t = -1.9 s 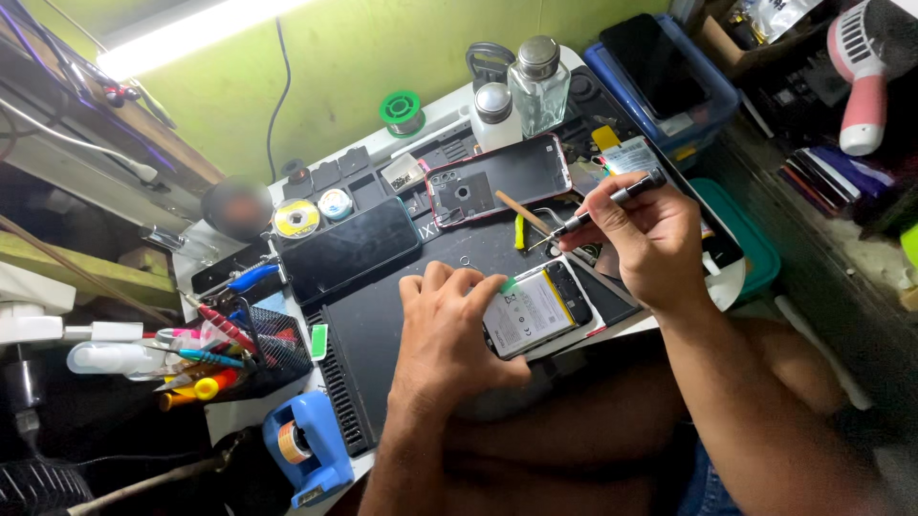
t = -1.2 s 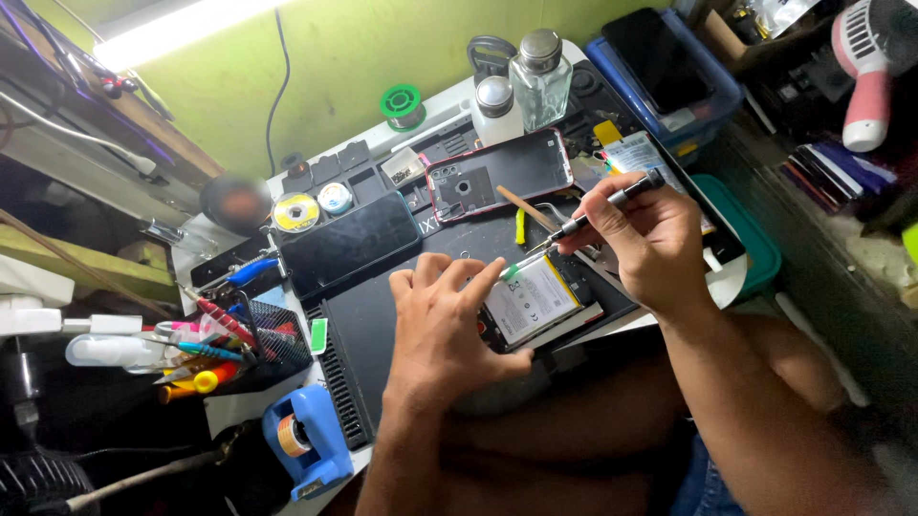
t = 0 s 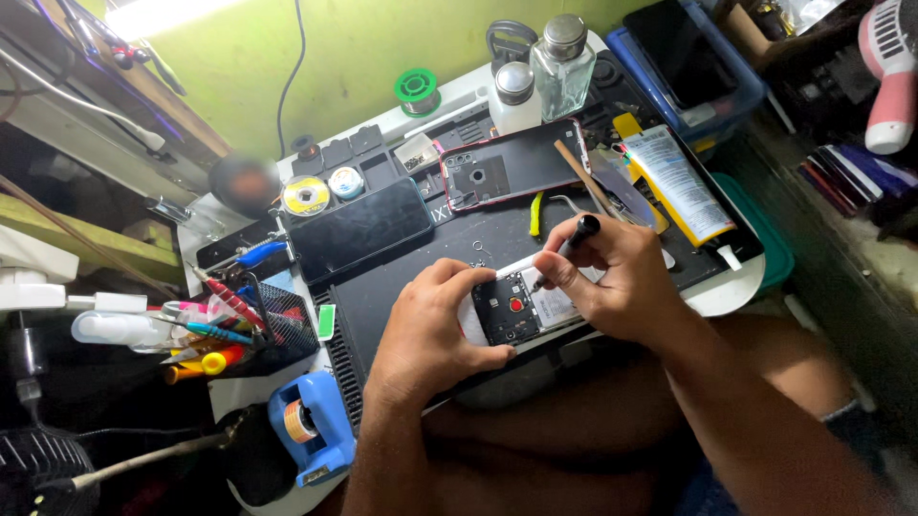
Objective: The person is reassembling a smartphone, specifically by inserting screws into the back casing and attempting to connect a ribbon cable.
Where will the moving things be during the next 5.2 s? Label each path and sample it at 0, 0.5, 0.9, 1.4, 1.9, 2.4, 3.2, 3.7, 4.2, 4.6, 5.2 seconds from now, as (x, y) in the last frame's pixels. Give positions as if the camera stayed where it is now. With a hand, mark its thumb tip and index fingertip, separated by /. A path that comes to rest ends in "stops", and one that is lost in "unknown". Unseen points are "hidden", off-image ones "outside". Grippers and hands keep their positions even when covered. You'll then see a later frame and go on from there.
black and silver precision screwdriver: (565, 251) (560, 278) (556, 302) (546, 316) (544, 314) (540, 308) (549, 310) (568, 240) (572, 244) (570, 248) (538, 248)
left hand: (513, 356)/(490, 276) (510, 356)/(489, 276) (509, 353)/(489, 274) (450, 268)/(454, 255) (466, 263)/(459, 267) (469, 264)/(462, 268) (472, 256)/(459, 269) (502, 269)/(496, 267) (509, 270)/(501, 268) (507, 271)/(502, 270) (464, 252)/(462, 220)
right hand: (535, 250)/(546, 253) (534, 285)/(538, 286) (533, 312)/(537, 310) (526, 329)/(522, 314) (537, 325)/(507, 302) (533, 327)/(513, 296) (540, 328)/(520, 306) (538, 247)/(565, 206) (533, 253)/(548, 221) (535, 256)/(545, 228) (510, 260)/(508, 216)

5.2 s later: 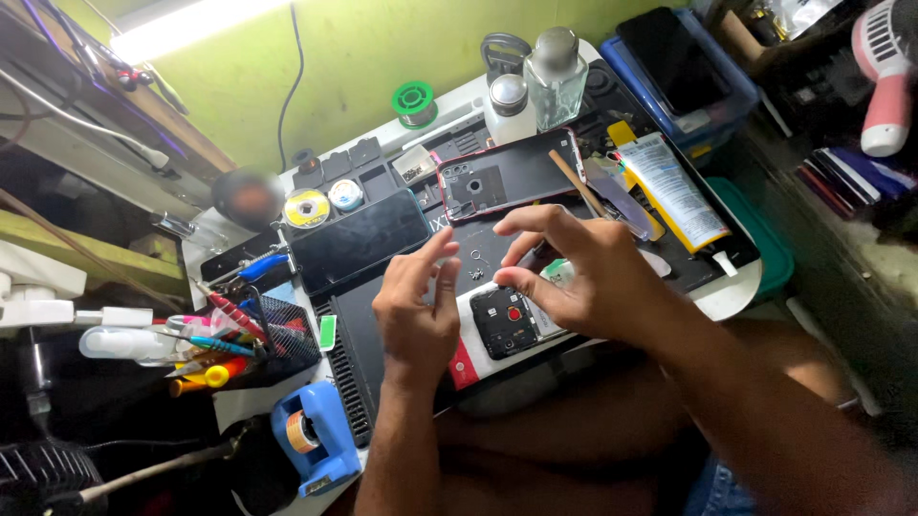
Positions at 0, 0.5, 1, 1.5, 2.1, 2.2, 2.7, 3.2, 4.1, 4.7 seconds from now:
black and silver precision screwdriver: (534, 258) (500, 258) (486, 266) (481, 267) (484, 274) (477, 267) (523, 224) (539, 232) (543, 238) (510, 325)
left hand: (462, 262)/(460, 231) (444, 259)/(437, 240) (462, 271)/(459, 264) (464, 277)/(465, 278) (447, 260)/(445, 275) (454, 262)/(449, 272) (470, 264)/(463, 267) (477, 261)/(468, 265) (487, 276)/(474, 248) (462, 262)/(457, 250)
right hand: (507, 270)/(503, 227) (480, 270)/(454, 230) (471, 278)/(450, 252) (465, 277)/(467, 261) (461, 292)/(449, 264) (466, 281)/(463, 262) (498, 242)/(503, 213) (516, 235)/(536, 213) (527, 242)/(552, 215) (498, 330)/(477, 315)

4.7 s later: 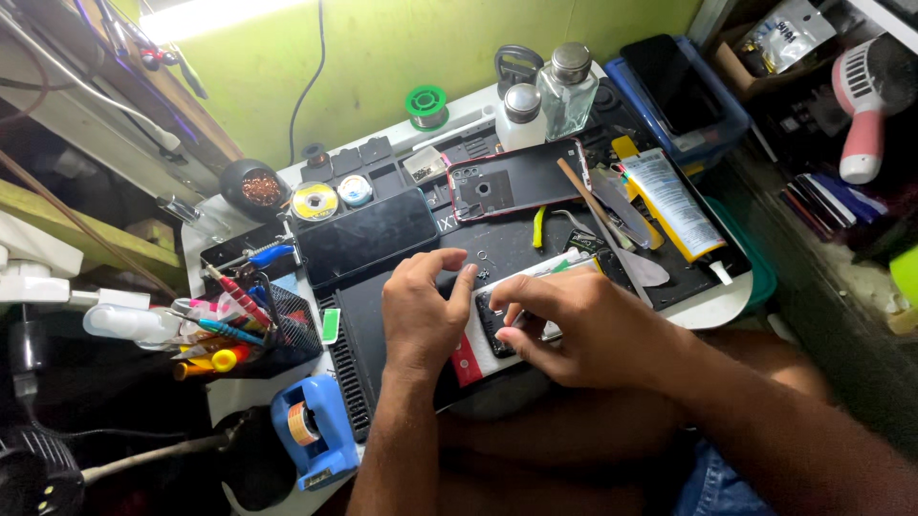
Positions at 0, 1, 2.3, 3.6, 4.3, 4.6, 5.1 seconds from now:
black and silver precision screwdriver: (521, 321) hidden hidden (561, 250) (568, 250) stops
left hand: (469, 262)/(464, 251) (477, 275)/(476, 274) (472, 269)/(471, 271) (469, 249)/(475, 270) (495, 263)/(494, 265) (497, 264)/(493, 268) (508, 275)/(502, 276)
right hand: (509, 326)/(489, 310) (485, 346)/(467, 333) (481, 341)/(483, 339) (545, 244)/(566, 223) (560, 247)/(583, 228) (559, 250)/(583, 228) (555, 254)/(582, 229)

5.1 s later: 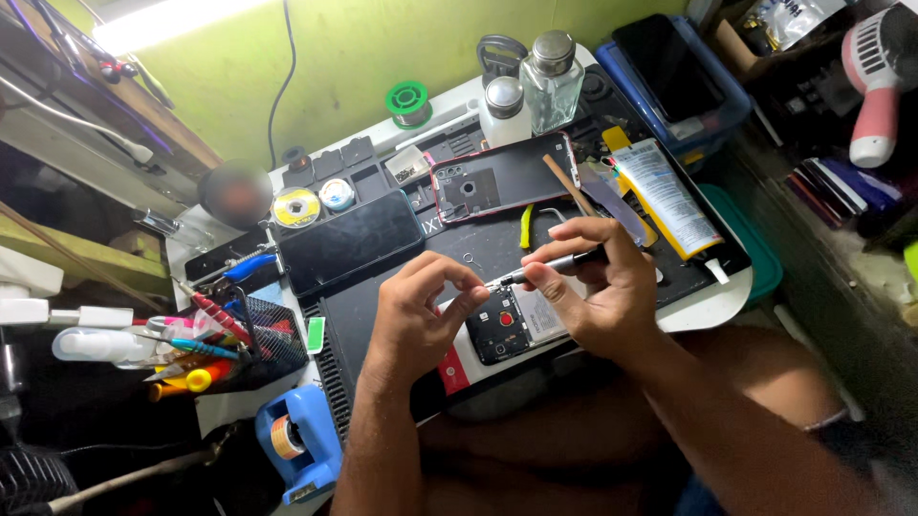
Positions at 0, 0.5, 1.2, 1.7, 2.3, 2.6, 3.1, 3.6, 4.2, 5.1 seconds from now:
black and silver precision screwdriver: (548, 267) (543, 283) (515, 297) (515, 298) (514, 296) (513, 295) (527, 257) (530, 255) (538, 245) (507, 288)
left hand: (487, 286)/(481, 287) (492, 307)/(479, 297) (430, 273)/(441, 261) (459, 288)/(456, 285) (448, 262)/(444, 275) (459, 274)/(457, 274) (479, 281)/(472, 280) (481, 280)/(474, 281) (482, 272)/(474, 275) (454, 270)/(448, 259)
right hand: (532, 266)/(560, 237) (525, 284)/(515, 244) (507, 307)/(489, 284) (507, 310)/(498, 288) (504, 304)/(500, 277) (509, 307)/(498, 291) (502, 268)/(510, 223) (509, 263)/(514, 216) (509, 257)/(529, 213) (487, 292)/(466, 244)

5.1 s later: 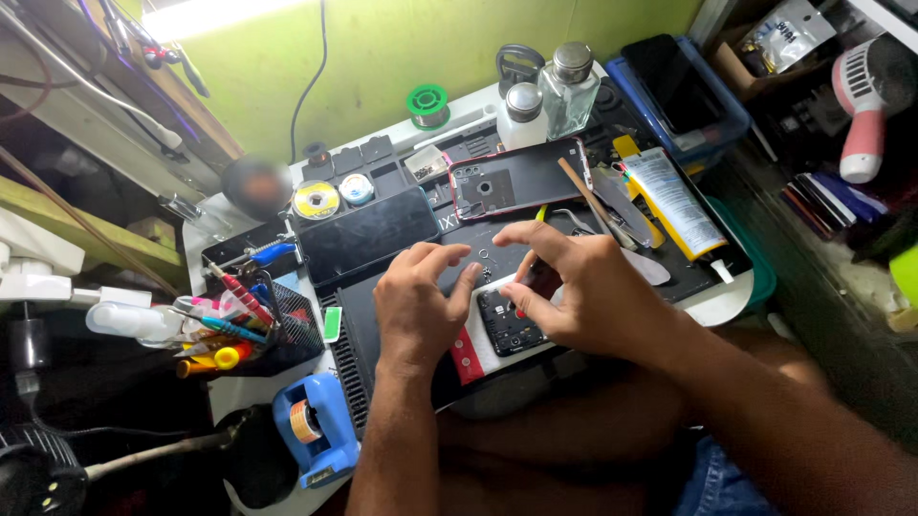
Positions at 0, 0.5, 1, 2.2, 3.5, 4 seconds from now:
black and silver precision screwdriver: (532, 278) (526, 301) (524, 305) hidden (554, 244) (562, 243)
left hand: (475, 263)/(469, 253) (460, 258)/(462, 252) (486, 275)/(470, 273) (477, 279)/(465, 271) (473, 260)/(474, 264) (473, 257)/(485, 263)
right hand: (512, 282)/(494, 234) (508, 306)/(487, 265) (507, 311)/(502, 293) (502, 312)/(504, 296) (530, 257)/(544, 198) (526, 258)/(560, 200)

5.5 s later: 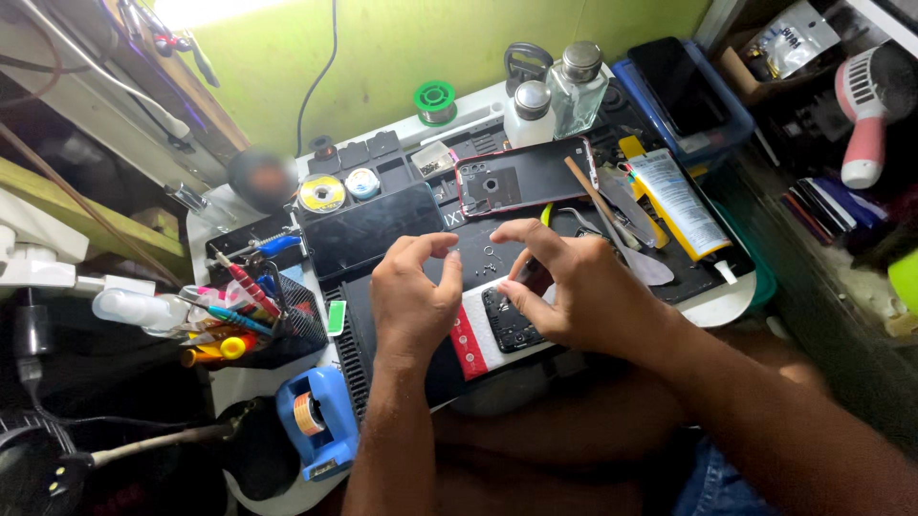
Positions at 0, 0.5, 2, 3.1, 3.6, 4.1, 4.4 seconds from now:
black and silver precision screwdriver: (528, 274) (520, 282) (514, 285) (554, 225) (544, 291) (518, 309) (513, 310)
left hand: (450, 253)/(453, 232) (468, 269)/(470, 261) (473, 249)/(467, 248) (504, 260)/(500, 249) (473, 257)/(465, 238) (471, 260)/(466, 249) (474, 263)/(468, 254)
right hand: (510, 283)/(490, 234) (511, 294)/(480, 250) (490, 296)/(486, 274) (534, 231)/(547, 191) (528, 299)/(508, 258) (496, 310)/(477, 269) (494, 311)/(487, 287)

